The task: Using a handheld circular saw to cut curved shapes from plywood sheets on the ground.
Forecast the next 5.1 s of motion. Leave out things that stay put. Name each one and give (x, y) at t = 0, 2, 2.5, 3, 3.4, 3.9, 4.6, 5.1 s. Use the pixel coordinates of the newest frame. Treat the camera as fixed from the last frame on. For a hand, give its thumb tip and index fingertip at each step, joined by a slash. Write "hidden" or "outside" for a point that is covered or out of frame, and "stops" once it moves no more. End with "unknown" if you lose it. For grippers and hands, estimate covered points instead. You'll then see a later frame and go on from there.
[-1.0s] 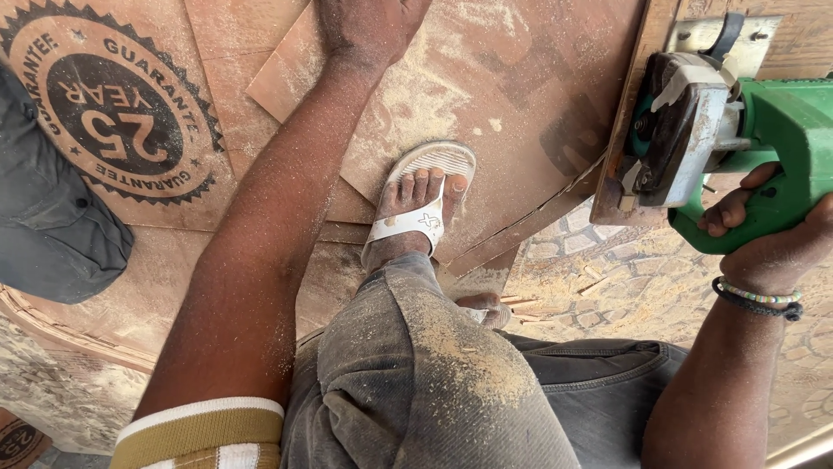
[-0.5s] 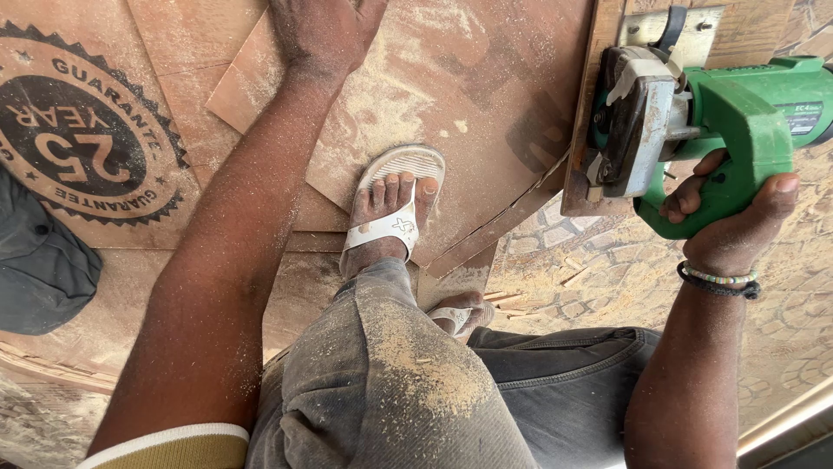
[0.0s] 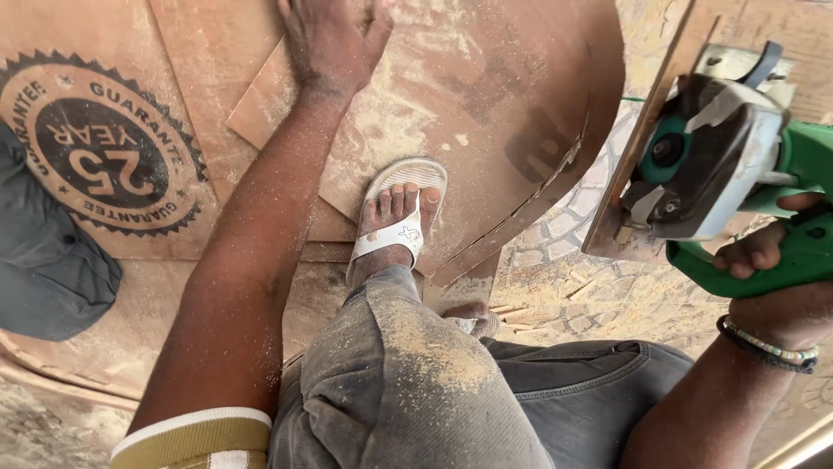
green circular saw with wooden base: (735, 159) (659, 150) (652, 141) (656, 141) (778, 157) (791, 192) (816, 240) (733, 143)
plywood sheet with curved corner: (436, 91) (436, 91) (436, 91) (436, 91) (436, 91) (436, 91) outside (439, 15)
right hand: outside/(771, 233) (740, 234)/(665, 210) (728, 236)/(658, 204) (772, 233)/(683, 206) outside/(803, 193) outside outside outside/(735, 180)

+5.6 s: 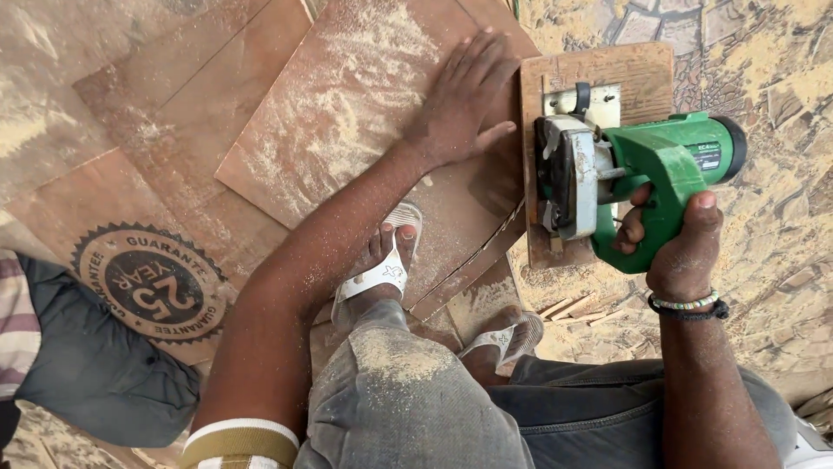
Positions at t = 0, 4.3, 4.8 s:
green circular saw with wooden base: (616, 163) (599, 145) (605, 139)
right hand: (711, 193)/(637, 198) (701, 209)/(638, 204) (717, 208)/(648, 205)

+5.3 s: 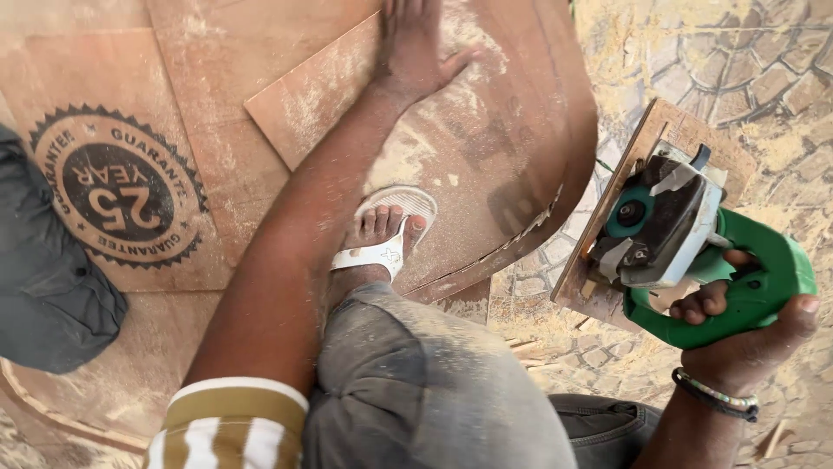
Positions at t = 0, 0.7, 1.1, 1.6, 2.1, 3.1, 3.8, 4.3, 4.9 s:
green circular saw with wooden base: (683, 234) (752, 315) (712, 339) (651, 290) (649, 262) (641, 258) (637, 254) (639, 245) (626, 247)
plywood sheet with curved corner: (436, 117) (427, 124) (444, 163) (440, 149) (446, 158) stops
left hand: (469, 56)/outside (338, 173)/(246, 149) (360, 179)/(277, 119) (366, 175)/(284, 112) (374, 175)/(292, 116) (375, 188)/(294, 129) stops
right hand: (812, 315)/(722, 273) outside/(804, 308) outside/(761, 343) (752, 309)/(671, 299) (745, 295)/(666, 281) (721, 315)/(654, 291) (716, 307)/(654, 289) stops

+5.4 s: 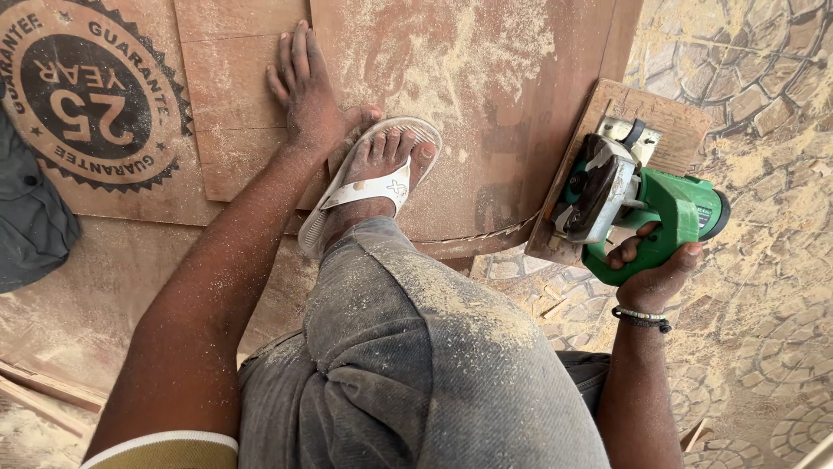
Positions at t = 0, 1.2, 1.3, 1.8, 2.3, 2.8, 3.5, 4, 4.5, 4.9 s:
green circular saw with wooden base: (629, 189) (640, 186) (642, 187) (633, 180) (640, 173) (647, 165) (645, 177) (762, 178) (754, 214) (752, 203)
plywood sheet with curved corner: (462, 91) (462, 91) (462, 91) (462, 91) (462, 91) (462, 91) (462, 91) (462, 91) (471, 32) (472, 39)
left hand: (385, 115)/(304, 32) (386, 115)/(310, 30) (386, 115)/(309, 32) (386, 111)/(310, 27) (386, 108)/(308, 25) (384, 103)/(305, 19) (384, 97)/(310, 6) (437, 181)/(464, 123) (441, 200)/(472, 184) (435, 208)/(479, 193)
right hand: (705, 249)/(648, 233) (723, 239)/(658, 227) (724, 233)/(660, 224) (713, 221)/(653, 216) (718, 210)/(657, 205) (716, 206)/(657, 198) (737, 211)/(666, 201) outside/(803, 202) outside/(781, 221) outside/(777, 225)

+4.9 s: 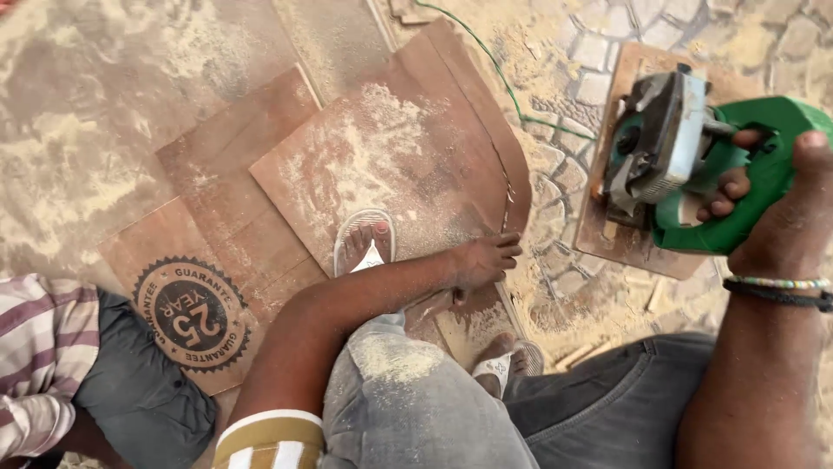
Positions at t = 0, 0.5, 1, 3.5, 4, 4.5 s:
green circular saw with wooden base: (690, 159) (673, 185) (669, 175) (551, 188) (551, 192) (565, 196)
plywood sheet with curved corner: (401, 176) (385, 180) (388, 205) (377, 199) stops
left hand: (454, 305)/(489, 271) (463, 295)/(487, 276) (433, 322)/(459, 307) (405, 140)/(369, 152) (407, 146)/(368, 144) (415, 144)/(373, 123)
right hand: (808, 151)/(746, 159) (789, 182)/(740, 188) (800, 162)/(713, 179) (623, 191)/(590, 219) (618, 201)/(589, 223) (636, 218)/(608, 237)

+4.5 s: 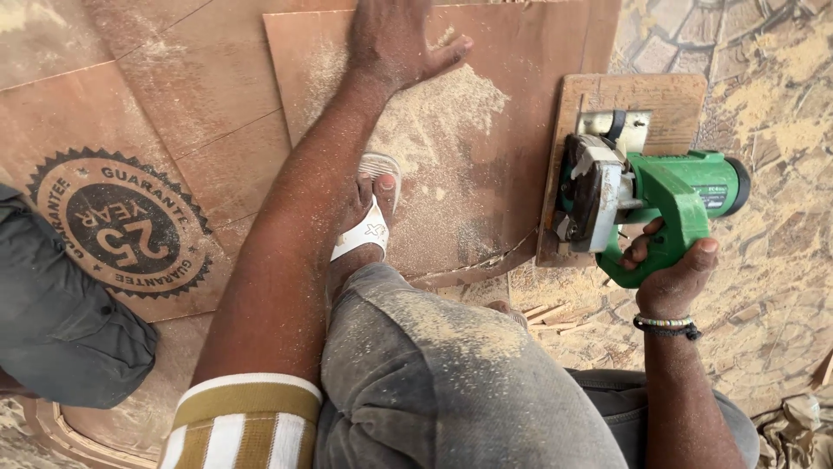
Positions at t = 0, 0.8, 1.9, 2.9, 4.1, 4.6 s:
green circular saw with wooden base: (634, 182) (646, 180) (651, 169) (666, 140) (693, 59) (705, 29)
plywood sheet with curved corner: (429, 137) (441, 139) (430, 150) (435, 149) (459, 137) (477, 135)
left hand: (470, 43)/outside (485, 52)/(438, 21) (487, 64)/(442, 23) (489, 67)/(444, 29) (495, 45)/(445, 12) (494, 44)/(445, 15)
right hand: (719, 247)/(652, 235) (740, 258)/(668, 240) (756, 252)/(680, 233) (775, 214)/(692, 202) (815, 93)/(722, 96) (828, 52)/(720, 62)

